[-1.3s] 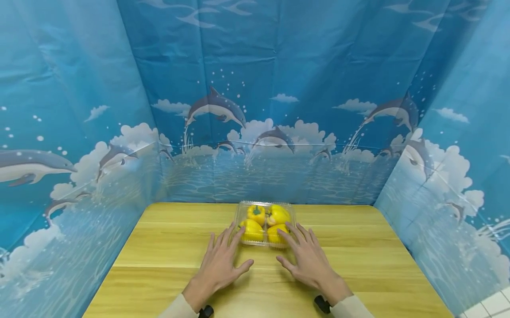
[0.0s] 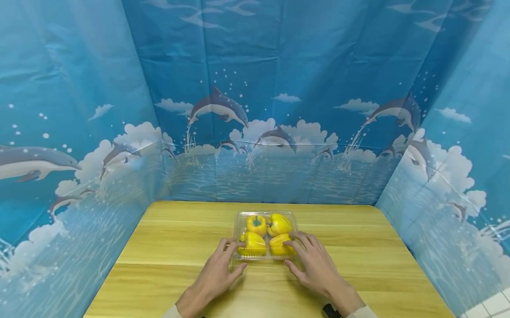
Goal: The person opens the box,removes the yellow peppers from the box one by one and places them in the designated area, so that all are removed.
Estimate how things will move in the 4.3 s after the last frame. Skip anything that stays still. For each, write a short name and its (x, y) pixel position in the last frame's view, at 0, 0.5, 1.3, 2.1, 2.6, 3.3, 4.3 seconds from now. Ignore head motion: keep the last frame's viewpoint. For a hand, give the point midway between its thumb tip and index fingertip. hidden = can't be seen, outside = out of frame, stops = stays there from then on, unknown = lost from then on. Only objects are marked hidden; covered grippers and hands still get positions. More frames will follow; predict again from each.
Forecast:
clear plastic clamshell box: (266, 237) (267, 238) (270, 243) (271, 251) stops
yellow bell pepper: (280, 224) (280, 226) (283, 231) (285, 239) stops
left hand: (254, 254) (253, 257) (254, 262) (254, 268) (252, 268) (246, 266) (246, 271)
right hand: (292, 253) (293, 254) (297, 260) (300, 268) (289, 267) (268, 265) (249, 269)

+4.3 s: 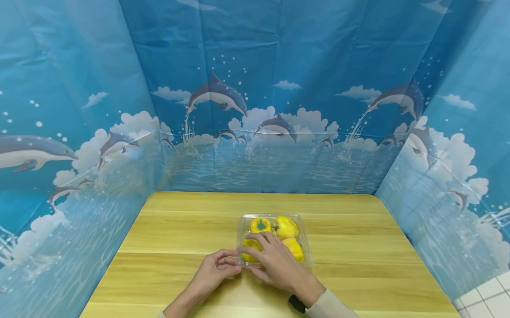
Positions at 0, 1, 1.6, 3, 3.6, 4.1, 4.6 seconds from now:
right hand: (249, 259) (249, 267) (249, 267) (248, 266) (255, 259) (268, 255) (284, 252)

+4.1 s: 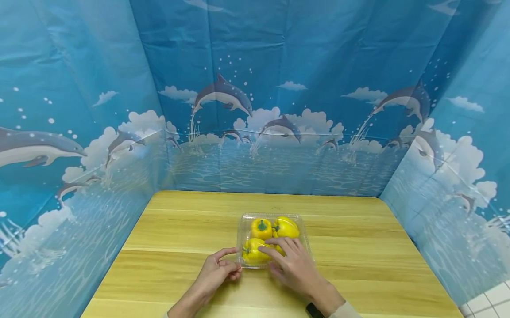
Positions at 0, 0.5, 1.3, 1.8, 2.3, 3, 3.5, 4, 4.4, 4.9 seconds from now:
right hand: (271, 255) (288, 253) (298, 251) (300, 244) (303, 235) (310, 218) (316, 218) (313, 212) (311, 212) (308, 219)

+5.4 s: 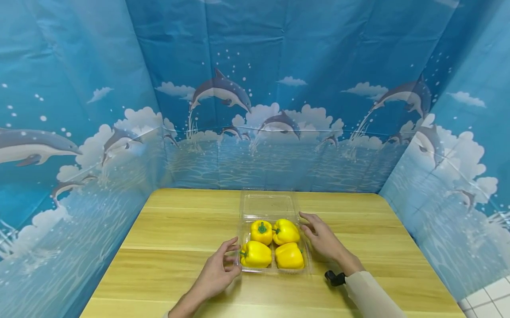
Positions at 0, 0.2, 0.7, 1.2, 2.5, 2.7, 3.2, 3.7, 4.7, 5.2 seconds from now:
left hand: (248, 254) (248, 253) (254, 247) (260, 243) unknown
right hand: (308, 219) (308, 219) (308, 219) (308, 220) (295, 220) (291, 223) (286, 228) stops

